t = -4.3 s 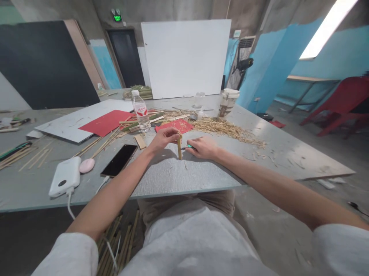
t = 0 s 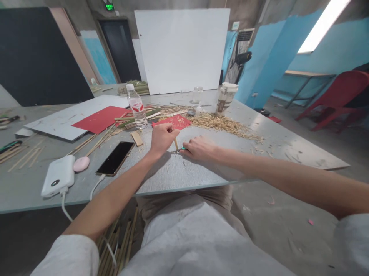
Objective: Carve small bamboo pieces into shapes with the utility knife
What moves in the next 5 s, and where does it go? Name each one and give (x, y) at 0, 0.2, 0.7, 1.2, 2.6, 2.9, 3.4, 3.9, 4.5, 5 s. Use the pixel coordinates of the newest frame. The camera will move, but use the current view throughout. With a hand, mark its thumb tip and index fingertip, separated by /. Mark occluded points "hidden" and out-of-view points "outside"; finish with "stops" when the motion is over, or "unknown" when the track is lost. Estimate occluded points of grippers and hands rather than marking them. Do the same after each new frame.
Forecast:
short flat bamboo strip: (175, 143) (170, 140) (171, 125) (177, 122) (176, 129) (177, 139) (177, 141) (176, 139) stops
green and black utility knife: (183, 149) (184, 147) (200, 123) (198, 129) (194, 134) (188, 134) (184, 135) (181, 142) (181, 143) (181, 139)
left hand: (174, 131)/(166, 135) (168, 128)/(161, 134) (161, 118)/(155, 127) (177, 124)/(173, 123) (170, 118)/(172, 127) (182, 127)/(176, 134) (184, 129)/(178, 137) (181, 128)/(174, 138) stops
right hand: (180, 152)/(188, 150) (179, 152)/(188, 151) (192, 126)/(198, 130) (185, 131)/(190, 134) (183, 139)/(187, 141) (184, 132)/(190, 140) (183, 131)/(185, 138) (179, 138)/(186, 144) (181, 138)/(187, 143) (182, 136)/(187, 141)

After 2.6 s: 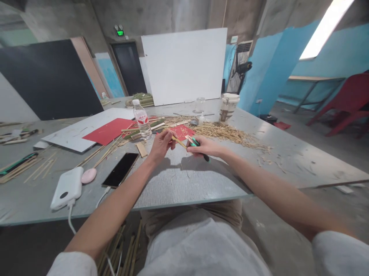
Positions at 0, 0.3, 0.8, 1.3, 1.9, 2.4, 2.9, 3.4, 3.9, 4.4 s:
short flat bamboo strip: (179, 141) (179, 151) (180, 153) (179, 150) (180, 150) (180, 149) (180, 151) (180, 148) (180, 151) (180, 148)
green and black utility knife: (197, 145) (191, 145) (188, 146) (185, 152) (185, 154) (185, 149) (186, 145) (186, 152) (185, 146) (186, 153)
left hand: (172, 131)/(175, 139) (184, 139)/(179, 146) (186, 141)/(182, 149) (184, 140)/(178, 150) (184, 140)/(177, 148) (183, 138)/(178, 147) (181, 137)/(177, 145) stops
right hand: (186, 151)/(191, 152) (187, 143)/(194, 151) (186, 142)/(189, 149) (183, 148)/(190, 154) (184, 149)/(191, 153) (185, 146)/(190, 151) (186, 143)/(190, 148) (184, 146)/(191, 150) stops

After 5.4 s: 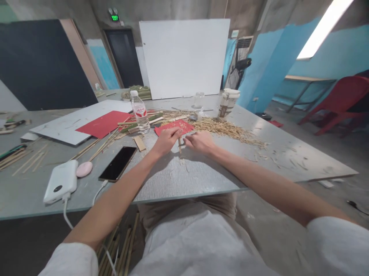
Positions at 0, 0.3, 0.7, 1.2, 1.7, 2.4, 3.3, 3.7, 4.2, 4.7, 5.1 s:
short flat bamboo strip: (180, 144) (180, 142) (181, 145) (181, 142) (181, 144) (180, 144) (176, 139) (169, 135) (173, 128) (190, 132) (184, 147)
green and black utility knife: (185, 142) (184, 145) (186, 142) (184, 148) (187, 139) (185, 142) (184, 147) (183, 147) (201, 124) (209, 127) (199, 137)
left hand: (183, 130)/(176, 139) (182, 130)/(175, 138) (182, 130)/(176, 138) (182, 129)/(176, 138) (182, 129)/(177, 138) (183, 128)/(177, 138) (175, 125)/(174, 134) (165, 119)/(166, 129) (161, 120)/(161, 128) (184, 133)/(184, 141) (191, 145)/(188, 144)
right hand: (184, 139)/(189, 143) (184, 139)/(189, 144) (185, 137)/(188, 142) (184, 140)/(190, 145) (186, 137)/(190, 142) (184, 140)/(190, 145) (183, 143)/(191, 147) (182, 143)/(191, 147) (189, 128)/(191, 128) (198, 128)/(203, 130) (189, 141)/(192, 143)

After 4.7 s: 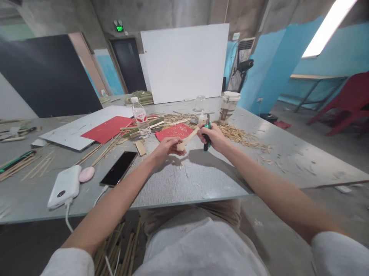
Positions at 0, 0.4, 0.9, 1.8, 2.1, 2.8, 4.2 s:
short flat bamboo strip: (189, 137) (183, 152) (179, 150) (180, 150) (180, 151) (179, 150) (177, 151)
green and black utility knife: (208, 132) (198, 142) (193, 140) (187, 146) (186, 148) (185, 152) (187, 154)
left hand: (183, 138)/(183, 146) (190, 150)/(187, 149) (184, 143)/(181, 142) (183, 141)/(180, 141) (181, 141)/(179, 141) (181, 142)/(179, 141) (174, 147)/(173, 144)
right hand: (197, 133)/(202, 135) (188, 146)/(192, 148) (191, 137)/(198, 146) (186, 140)/(189, 146) (184, 143)/(187, 149) (184, 147)/(190, 154) (188, 149)/(192, 155)

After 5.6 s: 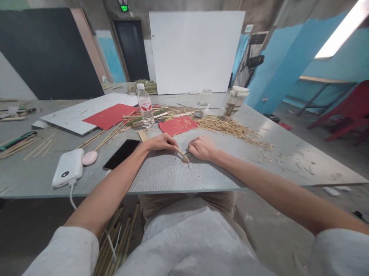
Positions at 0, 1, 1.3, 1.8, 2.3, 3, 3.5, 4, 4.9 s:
short flat bamboo strip: (181, 153) (181, 152) (184, 152) (184, 153) (185, 153) (185, 143) (185, 138) (190, 138) (191, 136)
green and black utility knife: (189, 151) (189, 149) (199, 139) (198, 142) (198, 144) (212, 125) (207, 138) (210, 136) (210, 134)
left hand: (178, 152)/(177, 153) (178, 149)/(176, 151) (179, 150)/(178, 151) (181, 152)/(180, 154) (181, 153)/(179, 155) (181, 142)/(180, 144) (184, 141)/(178, 145) (189, 138)/(189, 138) (189, 138)/(191, 136)
right hand: (189, 146)/(193, 152) (189, 146)/(192, 150) (192, 141)/(193, 142) (188, 150)/(184, 150) (189, 151)/(188, 153) (202, 129)/(202, 125) (196, 144)/(197, 145) (197, 137)/(201, 141) (199, 137)/(200, 136)

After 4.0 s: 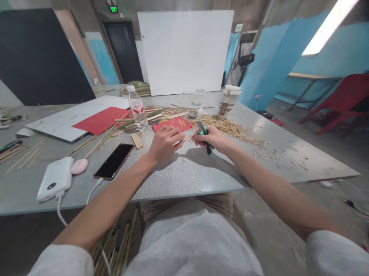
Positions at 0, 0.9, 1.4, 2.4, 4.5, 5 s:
short flat bamboo strip: (184, 140) (185, 138) (188, 129) (188, 126) hidden hidden
green and black utility knife: (204, 136) (204, 135) (212, 129) (214, 127) hidden hidden
left hand: (183, 140)/(183, 140) (184, 140)/(185, 138) (177, 133)/(177, 133) (173, 129)/(173, 129) unknown
right hand: (191, 138)/(195, 142) (193, 138)/(195, 137) (199, 126)/(203, 128) (203, 126)/(204, 125) (115, 139)/(115, 135) (95, 109)/(102, 101)

